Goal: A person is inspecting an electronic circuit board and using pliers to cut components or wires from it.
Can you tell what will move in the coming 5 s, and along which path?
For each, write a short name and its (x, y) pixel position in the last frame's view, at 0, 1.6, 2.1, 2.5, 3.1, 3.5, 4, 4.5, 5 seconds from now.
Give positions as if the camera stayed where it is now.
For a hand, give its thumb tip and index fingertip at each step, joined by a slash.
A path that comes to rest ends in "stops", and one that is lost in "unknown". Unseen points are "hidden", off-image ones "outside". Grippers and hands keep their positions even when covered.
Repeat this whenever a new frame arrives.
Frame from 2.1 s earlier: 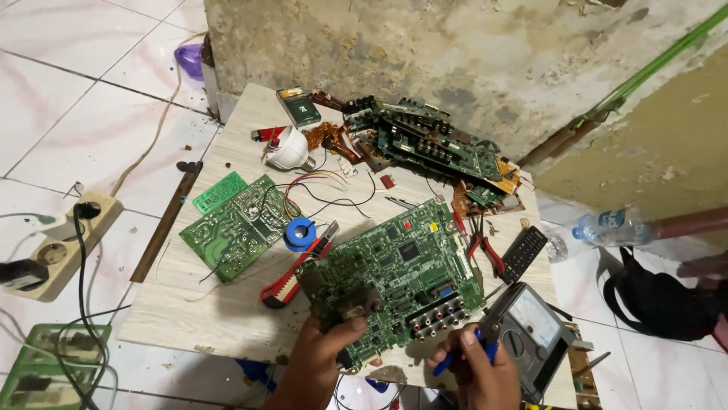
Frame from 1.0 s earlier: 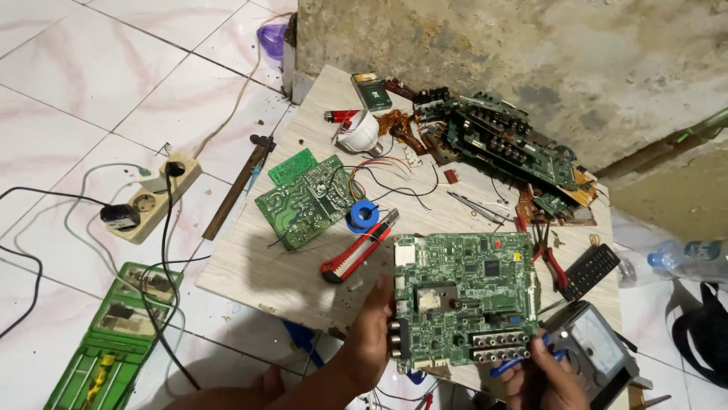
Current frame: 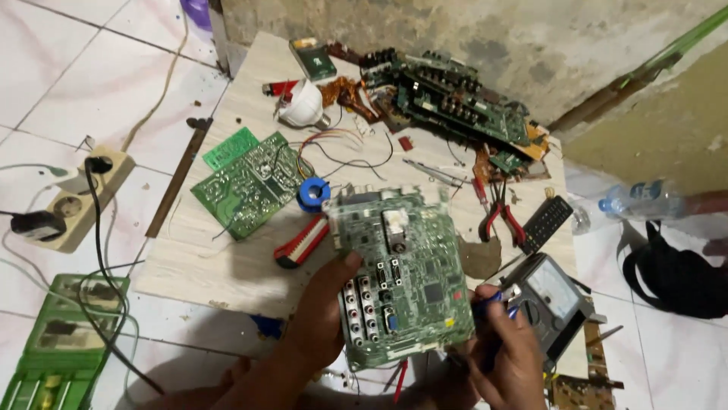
large green circuit board with RCA jacks: (400, 277) (379, 239) (391, 246) (400, 251) (367, 254) (353, 247) (352, 251) (335, 265) (323, 271)
blue-handled cutting pliers: (491, 310) (469, 329) (475, 333) (480, 326) (438, 343) (420, 353) (408, 355) stops
left hand: (351, 262)/(378, 263) (336, 269)/(384, 241) (355, 291)/(366, 263) (380, 319)/(366, 261) (281, 258)/(392, 240) (291, 250)/(368, 223) (300, 262)/(365, 236) (317, 320)/(355, 241) (343, 368)/(349, 248)
right hand: (499, 308)/(479, 292) (473, 341)/(472, 309) (459, 337)/(474, 311) (457, 336)/(477, 312) (423, 356)/(437, 326) (408, 366)/(415, 329) (392, 367)/(400, 331) (400, 360)/(405, 326) (398, 361)/(402, 331)

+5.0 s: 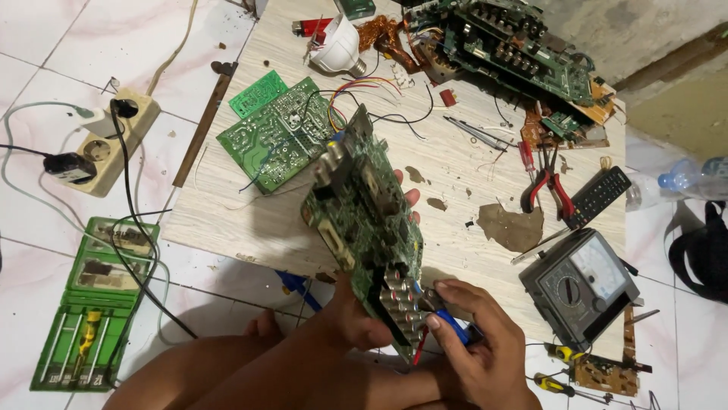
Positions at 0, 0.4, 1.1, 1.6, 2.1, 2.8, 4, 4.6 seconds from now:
large green circuit board with RCA jacks: (370, 228) (368, 229) (365, 224) (370, 216) (368, 219) (372, 220) (374, 219) (373, 212)
blue-handled cutting pliers: (447, 319) (442, 320) (442, 318) (439, 315) (443, 316) (446, 319) (477, 289) (481, 292)
left hand: (388, 335)/(400, 204) (378, 339)/(391, 201) (360, 289)/(378, 195) (373, 262)/(384, 197) (338, 243)/(391, 199) (344, 242)/(397, 202) (324, 236)/(391, 190) (316, 226)/(387, 181)
right hand: (432, 326)/(439, 296) (429, 328)/(440, 310) (427, 321)/(448, 303) (428, 324)/(432, 307) (426, 322)/(444, 297) (428, 323)/(447, 298) (465, 301)/(470, 282) (466, 297)/(481, 268)

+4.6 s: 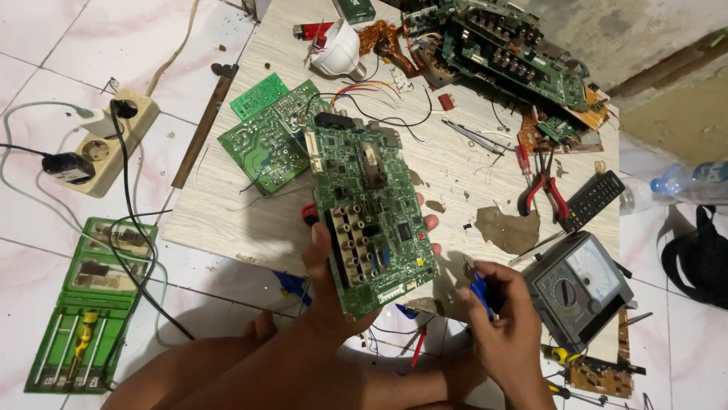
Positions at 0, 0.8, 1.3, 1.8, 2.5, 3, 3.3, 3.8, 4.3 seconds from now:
large green circuit board with RCA jacks: (372, 213) (377, 213) (379, 221) (376, 214) (374, 211) (386, 212) (385, 212) (387, 215) (391, 218)
blue-handled cutting pliers: (479, 292) (449, 322) (443, 319) (443, 319) (442, 318) (442, 321) (444, 322) stops
left hand: (316, 227)/(386, 182) (323, 241)/(396, 182) (348, 283)/(390, 192) (327, 239)/(385, 192) (317, 219)/(388, 189) (330, 205)/(405, 196) (326, 204)/(402, 193) (328, 205)/(400, 193) (344, 205)/(404, 190)
right hand: (464, 297)/(479, 268) (433, 333)/(445, 296) (429, 331)/(440, 300) (428, 328)/(444, 304) (427, 323)/(446, 299) (423, 330)/(438, 303) (422, 328)/(445, 301) stops

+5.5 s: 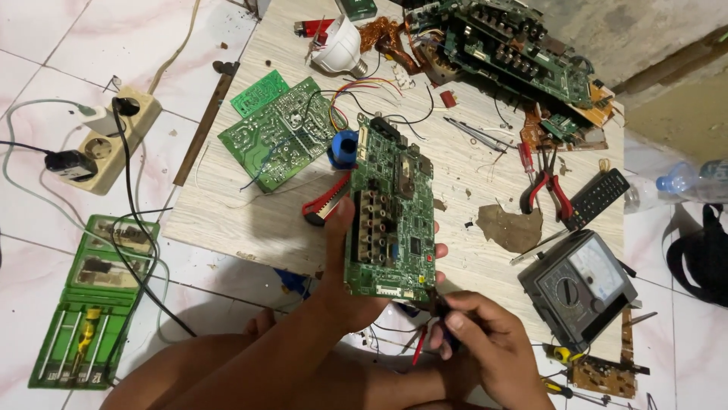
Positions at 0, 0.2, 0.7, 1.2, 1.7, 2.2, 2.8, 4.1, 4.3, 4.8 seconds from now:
large green circuit board with RCA jacks: (391, 213) (392, 213) (396, 217) (386, 217) (392, 220) (400, 232) (402, 220) (437, 207) (419, 190) (414, 174)
blue-handled cutting pliers: (446, 319) (452, 318) (449, 320) (441, 323) (444, 323) (447, 332) (475, 306) (534, 277) (516, 287) (489, 300)
left hand: (338, 204)/(408, 192) (341, 202)/(408, 192) (349, 206)/(412, 197) (336, 218)/(406, 204) (355, 212)/(405, 195) (350, 204)/(421, 208) (361, 220)/(421, 209) (413, 281)/(435, 253) (402, 255)/(427, 227) (401, 267)/(418, 214)
right hand: (450, 323)/(438, 306) (435, 330)/(449, 294) (430, 335)/(438, 297) (425, 333)/(434, 306) (427, 334)/(439, 296) (428, 341)/(433, 305) (461, 316)/(463, 291) (517, 288)/(527, 267) (505, 302)/(524, 273) (508, 300)/(485, 291)

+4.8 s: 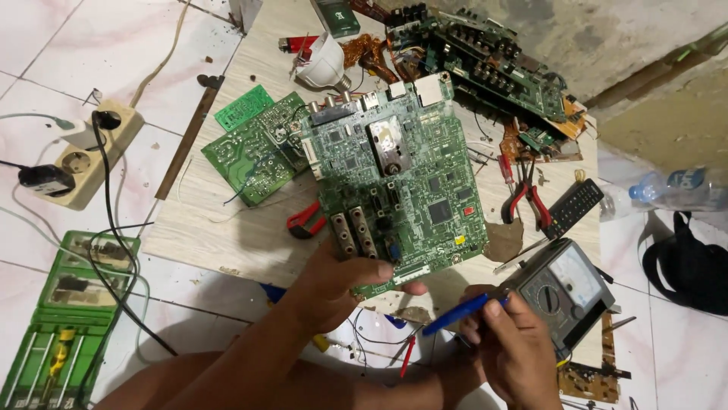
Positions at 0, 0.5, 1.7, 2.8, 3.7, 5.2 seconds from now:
large green circuit board with RCA jacks: (396, 186) (403, 193) (412, 203) (412, 198) stops
blue-handled cutting pliers: (472, 307) (460, 317) (449, 324) (454, 325) (450, 320) (464, 323)
left hand: (384, 278)/(401, 225) (387, 287)/(396, 253) (385, 290)/(410, 249) (390, 296)/(416, 242) (396, 298)/(415, 251) (392, 297)/(413, 254)
right hand: (490, 307)/(468, 298) (481, 320)/(452, 331) (470, 315)/(471, 350) (474, 314)/(474, 353) (471, 307)/(468, 346) (482, 308)/(483, 347)

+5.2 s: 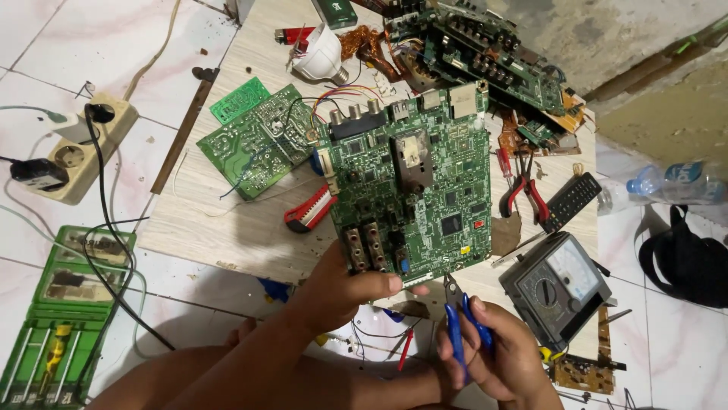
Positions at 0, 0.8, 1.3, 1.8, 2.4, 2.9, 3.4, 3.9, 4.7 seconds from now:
large green circuit board with RCA jacks: (409, 189) (417, 204) (423, 204) (415, 197) (410, 195) (423, 199) (415, 191) (409, 194) (423, 206)
blue-handled cutting pliers: (462, 317) (458, 309) (456, 324) (456, 315) (451, 318) (446, 322) (451, 323) (453, 320) (453, 317)
left hand: (390, 291)/(411, 248) (388, 286)/(411, 255) (389, 296)/(406, 267) (388, 290)/(410, 250) (387, 285)/(407, 252) (393, 296)/(410, 262) (402, 299)/(419, 273) (403, 300)/(422, 276) (406, 308)/(423, 287)
right hand: (479, 301)/(481, 341) (464, 314)/(460, 335) (474, 309)/(477, 345) (473, 305)/(479, 338) (467, 311)/(457, 339) (468, 312)/(466, 344) (474, 305)/(473, 344) stops

